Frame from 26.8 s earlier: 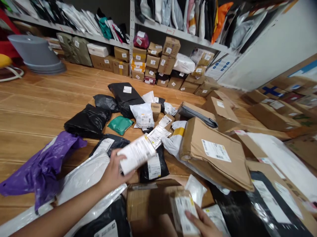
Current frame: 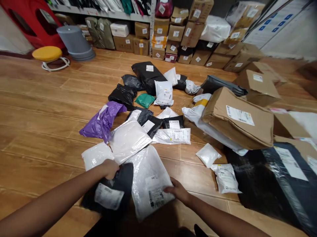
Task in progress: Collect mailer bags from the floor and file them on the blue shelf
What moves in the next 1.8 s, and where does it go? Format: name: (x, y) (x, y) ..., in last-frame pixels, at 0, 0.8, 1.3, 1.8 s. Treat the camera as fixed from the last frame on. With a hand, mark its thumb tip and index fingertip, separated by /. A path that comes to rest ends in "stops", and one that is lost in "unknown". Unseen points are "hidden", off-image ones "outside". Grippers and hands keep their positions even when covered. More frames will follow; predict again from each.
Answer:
black mailer bag with white label: (109, 191) (129, 192) hidden hidden
large white padded mailer: (128, 140) (128, 140) (126, 141) (124, 146)
silvery white bubble mailer: (150, 181) (133, 185) (121, 187) (123, 188)
left hand: (116, 182)/(116, 177) (107, 178)/(117, 183) (119, 193)/(128, 184) unknown

